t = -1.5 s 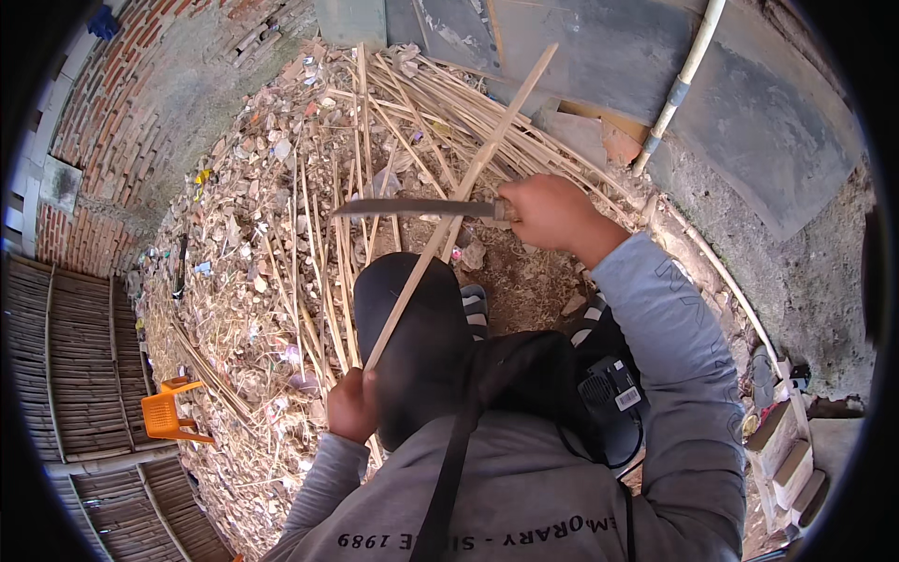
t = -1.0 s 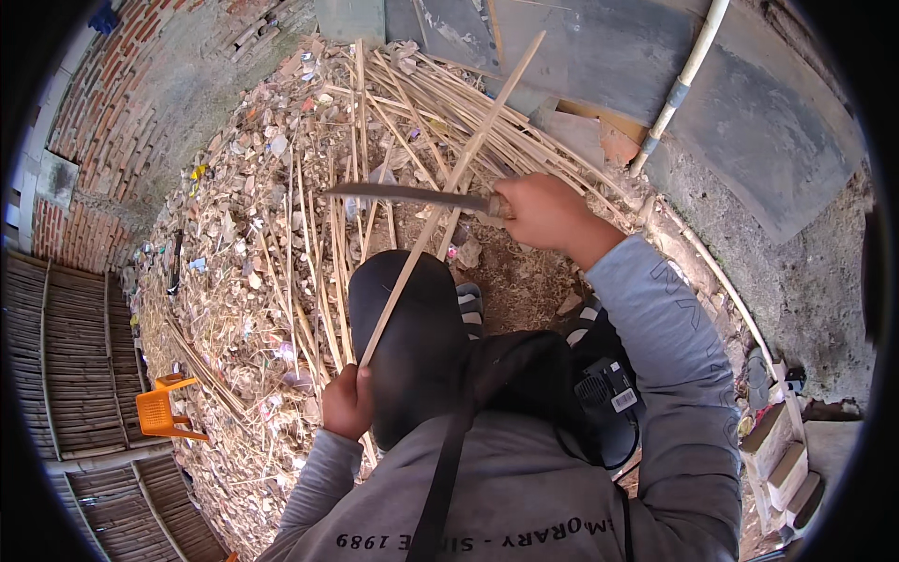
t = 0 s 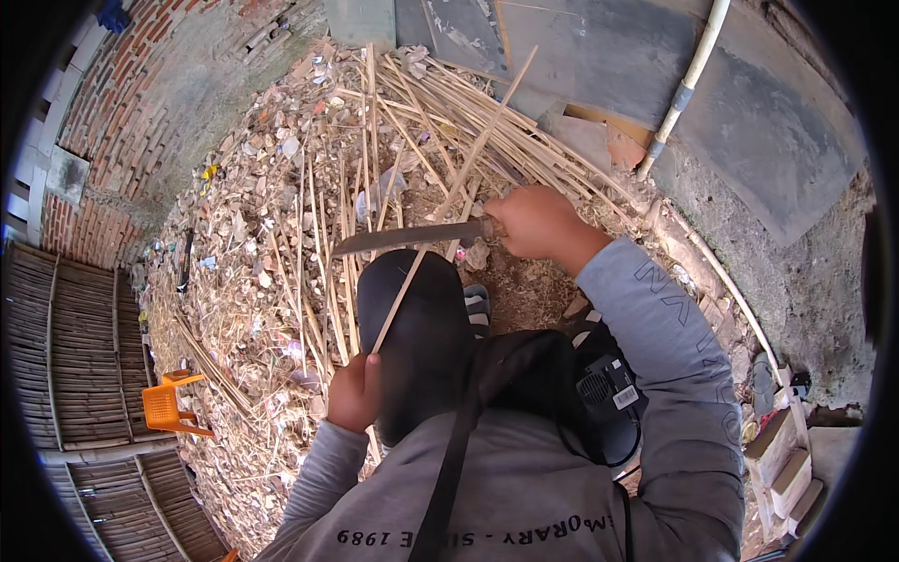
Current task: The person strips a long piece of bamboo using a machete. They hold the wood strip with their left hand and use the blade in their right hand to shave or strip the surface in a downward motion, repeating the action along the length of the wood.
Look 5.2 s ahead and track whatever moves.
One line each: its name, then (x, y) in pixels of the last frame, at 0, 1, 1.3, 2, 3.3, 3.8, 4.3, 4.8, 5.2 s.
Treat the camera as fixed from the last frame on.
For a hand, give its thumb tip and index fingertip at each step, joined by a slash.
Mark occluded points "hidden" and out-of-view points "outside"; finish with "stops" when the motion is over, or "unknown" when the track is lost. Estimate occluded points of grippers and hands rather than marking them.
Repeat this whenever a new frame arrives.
machete: (438, 233) (453, 198) (437, 222) (453, 199) (484, 143) (488, 138) (464, 186) (467, 185) (470, 163)
long bamboo strip: (428, 243) (436, 243) (428, 242) (431, 240) (440, 230) (445, 234) (438, 230) (437, 224) (440, 213)
left hand: (375, 355)/(372, 375) (382, 365)/(369, 383) (378, 365)/(368, 381) (370, 377)/(366, 396) (358, 385)/(357, 401) (366, 387)/(365, 399) (367, 388)/(357, 399) (366, 387)/(353, 391) (368, 384)/(355, 386)
right hand: (514, 235)/(503, 221) (523, 227)/(517, 215) (509, 227)/(507, 214) (524, 223)/(517, 207) (553, 189)/(545, 168) (556, 186)/(552, 166) (538, 204)/(529, 187) (548, 203)/(531, 180) (551, 185)/(539, 164)

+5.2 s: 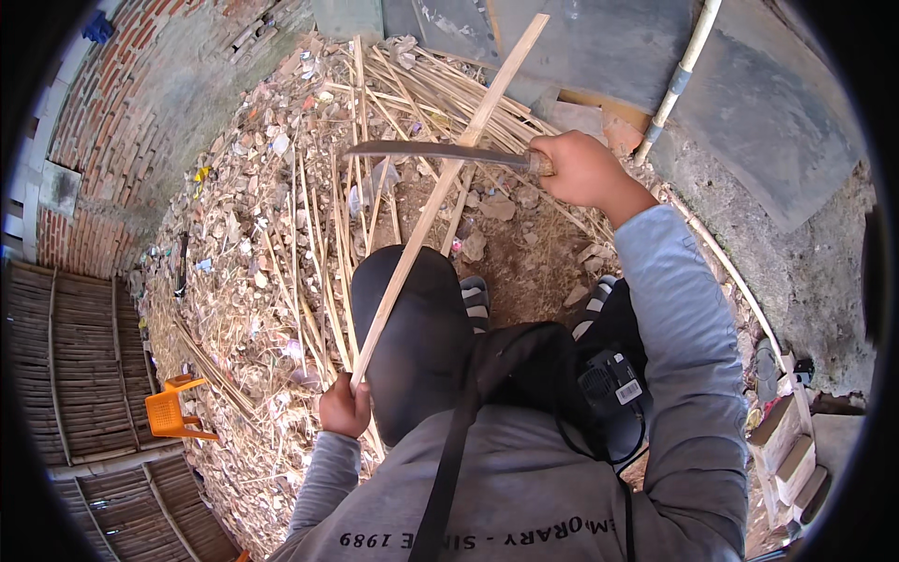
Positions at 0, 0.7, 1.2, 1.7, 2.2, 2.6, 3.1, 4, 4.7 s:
machete: (464, 152) (448, 202) (445, 191) (470, 160) (461, 172) (507, 93) (467, 141) (505, 52) (608, 21)
long bamboo strip: (434, 204) (419, 207) (450, 218) (434, 219) (448, 220) (447, 216) (364, 183) (328, 43) (205, 3)
left hand: (367, 382)/(355, 384) (361, 377)/(359, 385) (370, 386)/(362, 401) (371, 378)/(365, 395) (367, 377)/(360, 394) (350, 371)/(336, 378) (227, 272)/(195, 260) (495, 174)/(475, 144) (219, 106)/(239, 95)
right hand: (548, 173)/(535, 151) (530, 207)/(512, 184) (528, 199)/(515, 184) (538, 191)/(531, 182) (536, 191)/(534, 182) (561, 146)/(569, 126) (548, 164)/(524, 131) (522, 149)/(523, 137) (575, 93)/(584, 99)

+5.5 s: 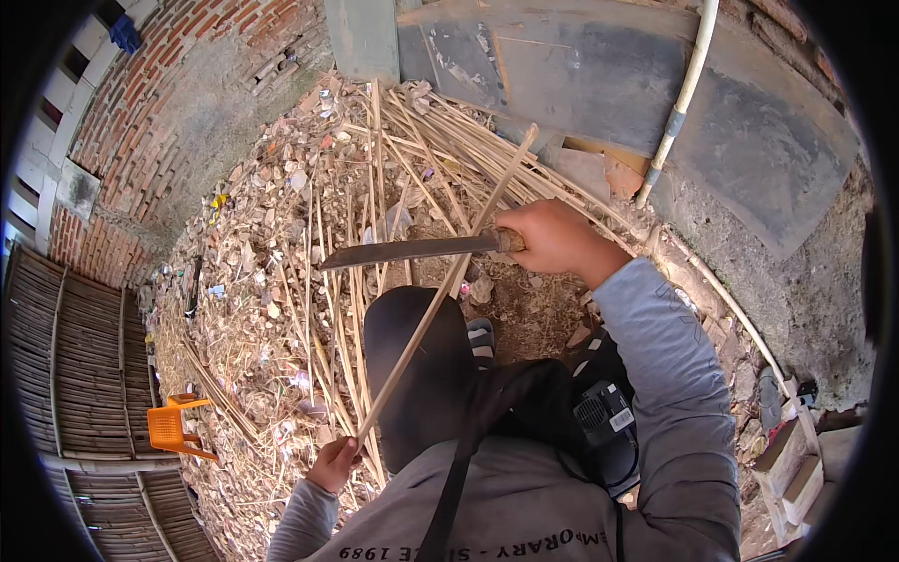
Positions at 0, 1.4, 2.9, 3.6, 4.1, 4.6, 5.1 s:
machete: (438, 247) (494, 185) (500, 173) (500, 186) (508, 161) (537, 168) (504, 201)
long bamboo strip: (442, 291) (412, 318) (409, 305) (418, 310) (431, 295) (426, 293) (436, 279)
left hand: (354, 439)/(367, 455) (336, 442)/(334, 450) (318, 434)/(314, 443) (327, 436)/(322, 447) (333, 421)/(339, 435) (333, 414)/(335, 428) (341, 415)/(340, 431)
right hand: (515, 252)/(497, 229) (566, 214)/(560, 203) (565, 206)/(560, 184) (559, 213)/(553, 204) (559, 205)/(561, 183) (587, 207)/(591, 194) (563, 235)/(567, 214)

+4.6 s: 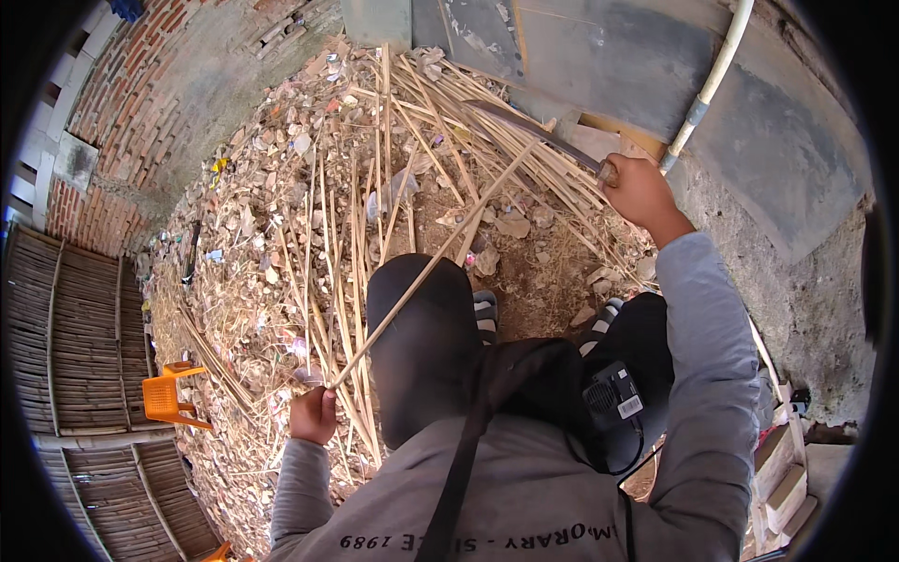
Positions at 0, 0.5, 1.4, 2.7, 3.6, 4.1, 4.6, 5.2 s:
machete: (555, 140) (520, 171) (502, 201) (549, 139) (512, 176) (664, 162) (554, 139) (508, 184)
long bamboo strip: (431, 263) (443, 248) (439, 251) (450, 250) (453, 251) (381, 266) (431, 238) (454, 245)
left hand: (332, 387)/(333, 400) (339, 388)/(338, 404) (334, 388)/(332, 405) (342, 380)/(337, 395) (345, 386)/(341, 398) (315, 408)/(318, 421) (341, 384)/(346, 409) (371, 375)/(368, 385)
right hand: (603, 185)/(608, 172) (579, 211)/(584, 190) (572, 219)/(566, 197) (596, 183)/(604, 169) (574, 203)/(581, 187) (667, 195)/(671, 189) (587, 183)/(597, 167) (579, 211)/(577, 193)

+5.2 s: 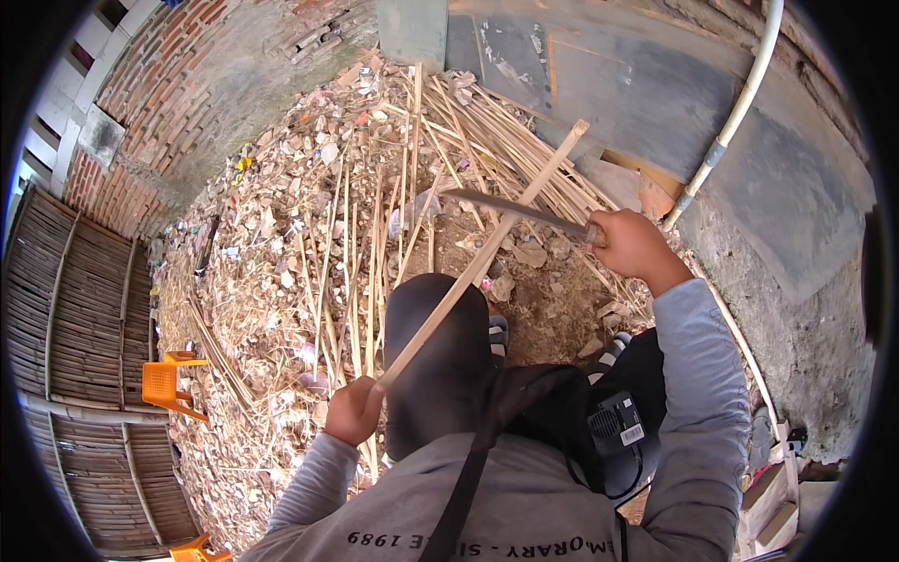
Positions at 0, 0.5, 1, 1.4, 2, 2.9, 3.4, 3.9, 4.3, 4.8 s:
machete: (531, 214) (522, 216) (504, 242) (529, 217) (504, 251) (513, 252) (532, 213) (519, 238) (515, 221) (511, 222)
long bamboo strip: (473, 268) (488, 275) (483, 272) (495, 285) (478, 278) stops
left hand: (380, 386)/(376, 396) (393, 383)/(387, 398) (389, 385)/(382, 402) (390, 386)/(375, 402) (388, 388)/(376, 404) (390, 378)/(382, 397) (396, 387)/(383, 391) (392, 390)/(382, 394) (398, 379)/(386, 395) (397, 379)/(383, 393)
right hand: (596, 245)/(595, 228) (586, 250)/(587, 234) (569, 268)/(569, 253) (582, 254)/(584, 234) (576, 259)/(576, 237) (576, 276)/(576, 258) (584, 255)/(588, 225) (578, 266)/(581, 244) (575, 258)/(577, 245) (572, 258)/(572, 243)

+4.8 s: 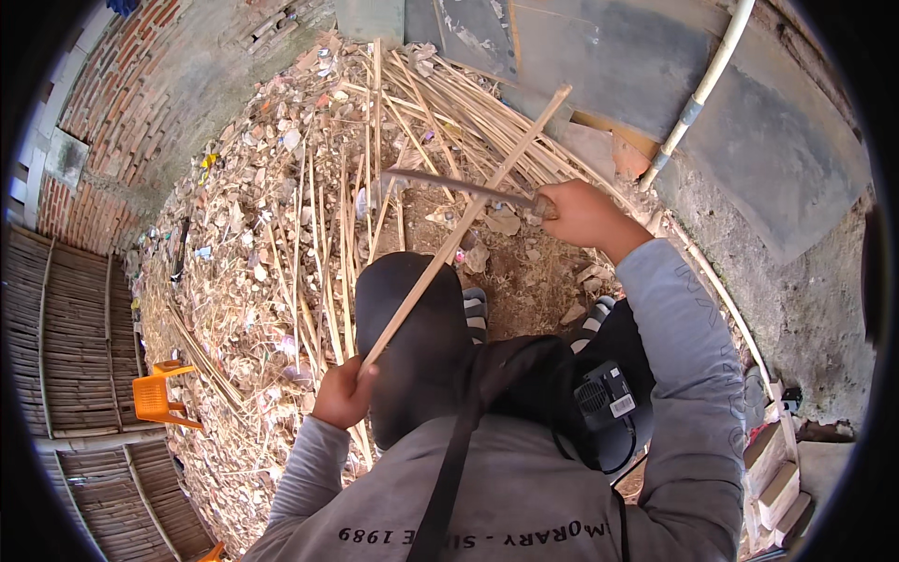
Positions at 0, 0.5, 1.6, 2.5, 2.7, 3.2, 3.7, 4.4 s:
machete: (480, 191) (489, 209) (483, 210) (472, 220) (464, 230) (475, 205) (503, 188) (515, 170)
long bamboo strip: (451, 244) (457, 261) (453, 254) (455, 258) stops
left hand: (376, 365)/(364, 380) (372, 382)/(364, 398) (371, 385)/(365, 397) (378, 375)/(367, 389) (377, 378)/(364, 391) (381, 376)/(367, 387) (381, 375)/(367, 387) (372, 387)/(360, 393)
right hand: (548, 224)/(547, 209) (556, 234)/(560, 217) (549, 235)/(548, 216) (537, 246)/(538, 233) (539, 246)/(537, 229) (547, 235)/(545, 224) (559, 225)/(556, 213) (564, 213)/(560, 202)

